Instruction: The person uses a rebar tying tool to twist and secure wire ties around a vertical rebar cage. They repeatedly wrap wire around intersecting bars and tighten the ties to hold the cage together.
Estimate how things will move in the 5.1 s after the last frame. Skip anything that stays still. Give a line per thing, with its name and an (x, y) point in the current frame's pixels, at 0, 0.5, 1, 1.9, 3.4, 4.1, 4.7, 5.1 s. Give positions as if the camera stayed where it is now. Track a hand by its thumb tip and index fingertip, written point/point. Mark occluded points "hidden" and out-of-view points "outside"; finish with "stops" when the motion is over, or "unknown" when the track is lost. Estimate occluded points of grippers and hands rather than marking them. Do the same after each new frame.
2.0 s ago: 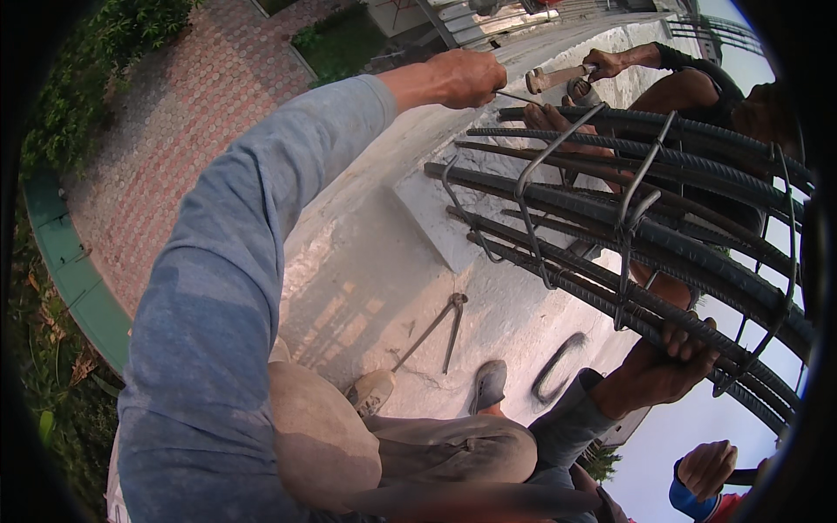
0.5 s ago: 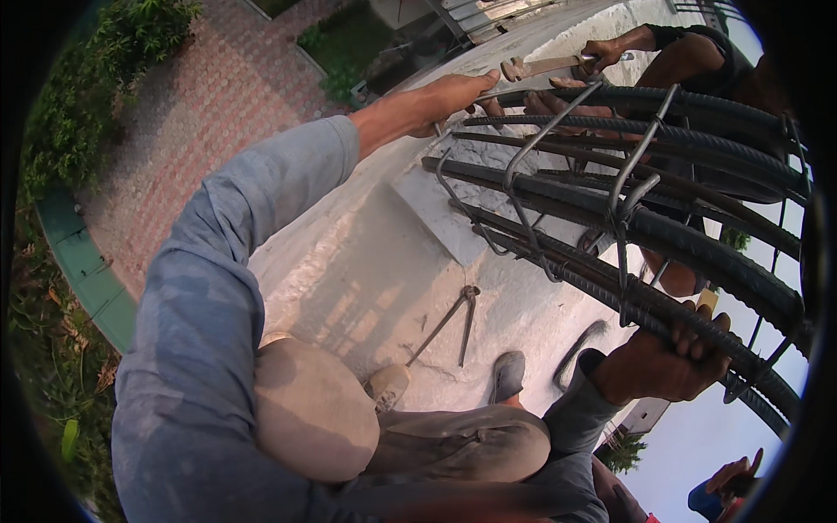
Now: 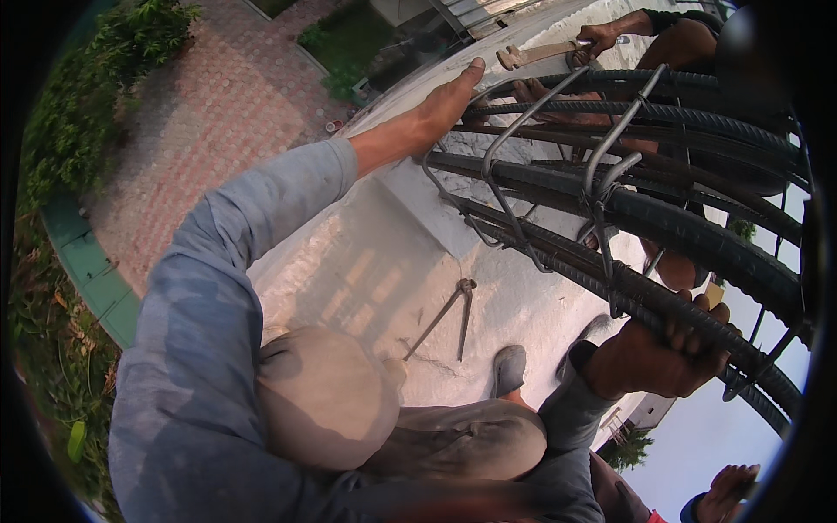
left hand: (480, 62)/(489, 93) (491, 62)/(476, 105) (493, 63)/(474, 103) (470, 64)/(477, 82) (488, 59)/(470, 82) (487, 60)/(484, 110) (497, 68)/(482, 86) (475, 59)/(476, 88)
right hand: (723, 337)/(709, 345) (727, 338)/(710, 341) (735, 324)/(719, 305) (723, 324)/(720, 314) (733, 318)/(726, 306) (730, 334)/(722, 309) (728, 332)/(722, 303) (730, 326)/(717, 322)

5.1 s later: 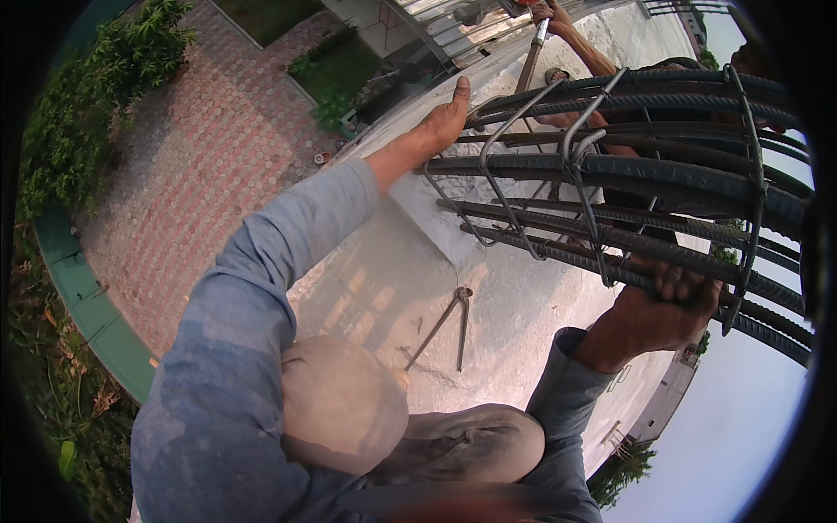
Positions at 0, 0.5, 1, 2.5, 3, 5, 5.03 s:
left hand: (466, 79)/(466, 108) (475, 99)/(476, 122) (472, 106)/(484, 128) (470, 110)/(478, 127) (469, 106)/(473, 123) (466, 112)/(481, 124) (466, 112)/(481, 124)
right hand: (716, 281)/(703, 280) (715, 281)/(698, 284) (716, 285)/(707, 267) (717, 284)/(703, 269) (714, 284)/(703, 263) stops

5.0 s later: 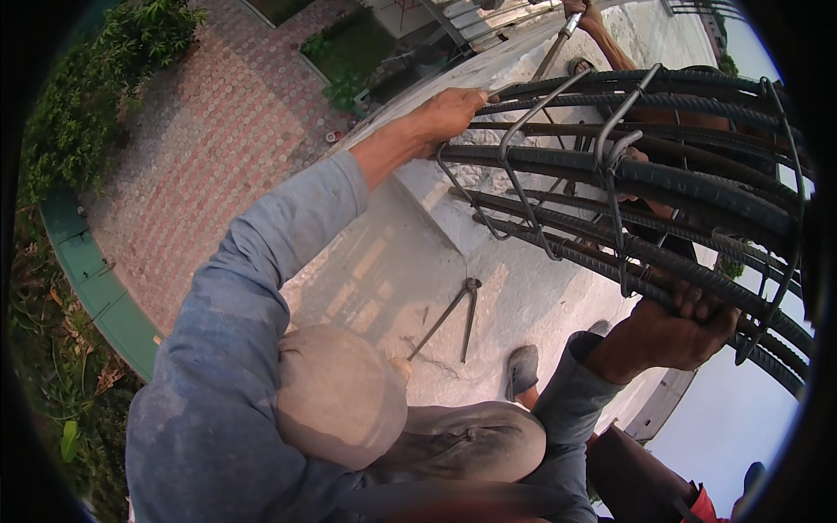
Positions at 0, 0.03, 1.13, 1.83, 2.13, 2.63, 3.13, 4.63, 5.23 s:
steel tying pincers: (458, 311) (458, 311) (458, 311) (458, 311) (458, 311) (469, 334) (384, 285) (366, 171) (359, 155)
bent steel stirrup: (441, 160) (441, 160) (441, 154) (439, 154) (439, 148) (440, 143) (436, 141) (430, 147) (432, 147)
left hand: (485, 94)/(501, 107) (485, 94)/(500, 107) (485, 92)/(499, 104) (479, 94)/(490, 102) (488, 92)/(487, 111) (477, 88)/(481, 102) (475, 90)/(481, 102) (469, 114)/(474, 105) (480, 98)/(479, 109)
right hand: (733, 300)/(726, 274) (733, 299)/(726, 274) (734, 303)/(727, 273) (717, 310)/(725, 279) (494, 302)/(502, 295) (483, 329)/(489, 312) (377, 318)/(342, 282) (383, 176)/(346, 137) (381, 160)/(357, 134)

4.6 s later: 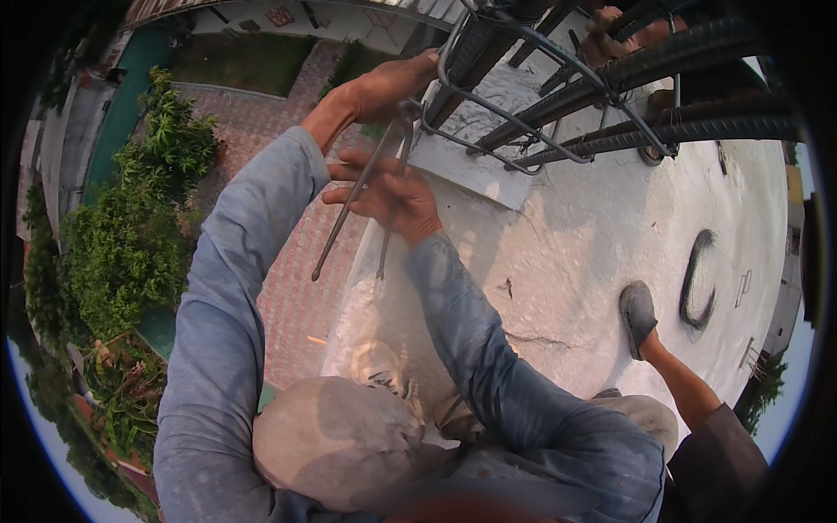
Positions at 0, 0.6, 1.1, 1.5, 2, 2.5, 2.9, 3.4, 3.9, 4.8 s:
steel tying pincers: (379, 177) (365, 166) (354, 168) (347, 166) (337, 165) (322, 141) (323, 129) (328, 143) (330, 120) (341, 91)
bent steel stirrup: (429, 128) (431, 127) (434, 126) (435, 124) (442, 123) (447, 114) (449, 114) (460, 106) (469, 100) (471, 97)
left hand: (440, 79)/(447, 70) (438, 60)/(451, 70) (435, 58)/(446, 70) (438, 56)/(439, 65) (272, 229)/(259, 202) (263, 159)/(252, 168) (261, 152)/(244, 159) (272, 165)/(257, 172) (261, 143)/(252, 147) (251, 107)/(258, 99)
right hand: (385, 172)/(341, 157) (379, 160)/(347, 149) (358, 123)/(353, 140) (344, 117)/(349, 135) (339, 116)/(341, 135) (342, 119)/(337, 129) (764, 206)/(761, 192) (346, 49)/(342, 37) (430, 63)/(430, 60) (418, 56)/(417, 52)

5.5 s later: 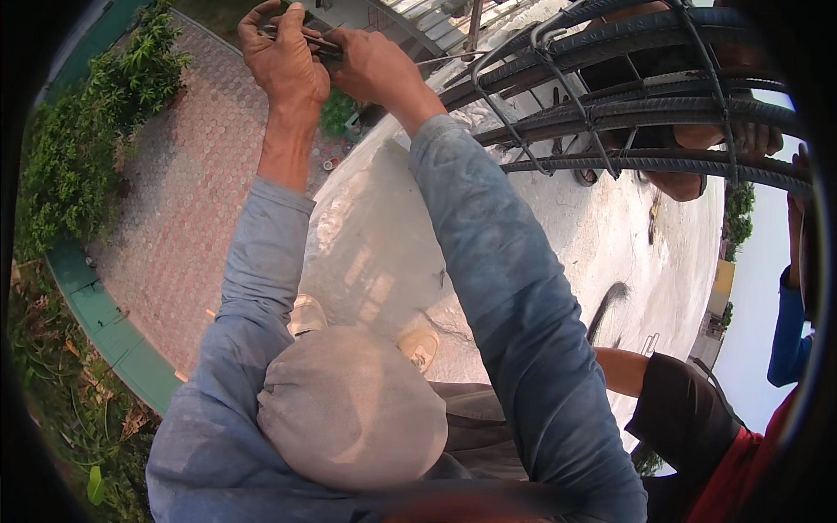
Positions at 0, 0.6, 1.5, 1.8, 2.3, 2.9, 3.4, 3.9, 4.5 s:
steel tying pincers: (320, 44) (431, 312) (413, 332) (425, 332) (444, 333) (432, 320) stops
short piece of tie wire: (445, 328) (445, 328) (445, 328) (445, 328) (454, 326) (498, 242) (418, 170) (424, 179) (397, 235)
bent steel stirrup: (451, 60) (434, 122) (434, 122) (434, 122) (434, 122) (434, 122) (429, 117) (441, 128) (450, 127)
left hand: (290, 15)/(270, 13) (419, 41)/(431, 58) (412, 30)/(430, 55) (376, 98)/(390, 105) (423, 355)/(435, 331) (391, 96)/(395, 94) (429, 87)/(418, 88) (453, 119)/(432, 91) (454, 119)/(431, 92)
right hand: (333, 69)/(333, 51) (442, 316)/(430, 320) (428, 326)/(429, 322) (473, 329)/(476, 327) (468, 348)/(471, 344) (507, 296)/(494, 291) (417, 213)/(406, 209) (422, 225)/(421, 218) (463, 328)/(458, 315)

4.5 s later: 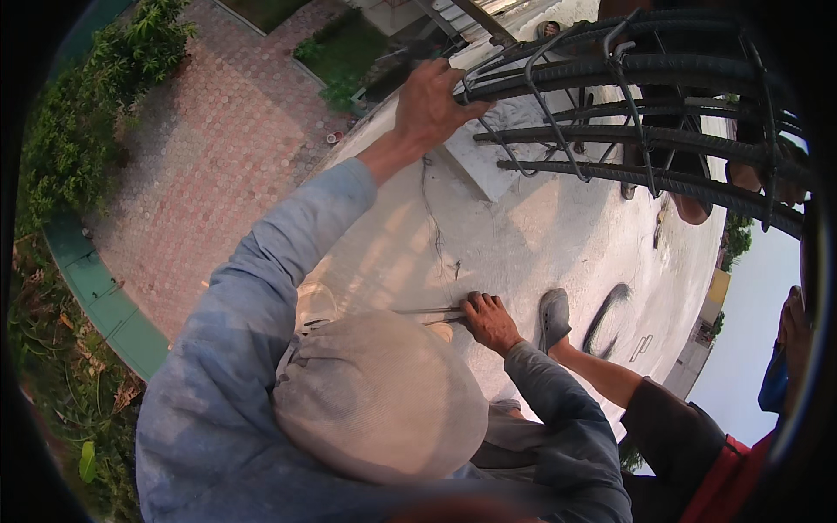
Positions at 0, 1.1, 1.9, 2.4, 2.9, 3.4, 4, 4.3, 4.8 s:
steel tying pincers: (438, 314) (429, 256) (413, 21) outside (456, 61) (419, 3) outside outside (457, 22)
bent steel stirrup: (477, 115) (489, 118) (507, 122) (507, 119) (505, 119) (505, 121) (501, 120) (492, 115) (493, 120)
left hand: (486, 109)/(464, 77) (490, 108)/(470, 75) (497, 121)/(474, 87) (490, 114)/(462, 90) (494, 114)/(452, 86) (495, 116)/(462, 84) (488, 115)/(468, 99) (487, 113)/(472, 69) (487, 117)/(479, 67)
right hand: (471, 321)/(466, 307) (436, 257)/(429, 237) (488, 28)/(446, 0) (482, 14)/(460, 1) (479, 15)/(460, 16) outside outside outside/(520, 1) (512, 21)/(496, 14)

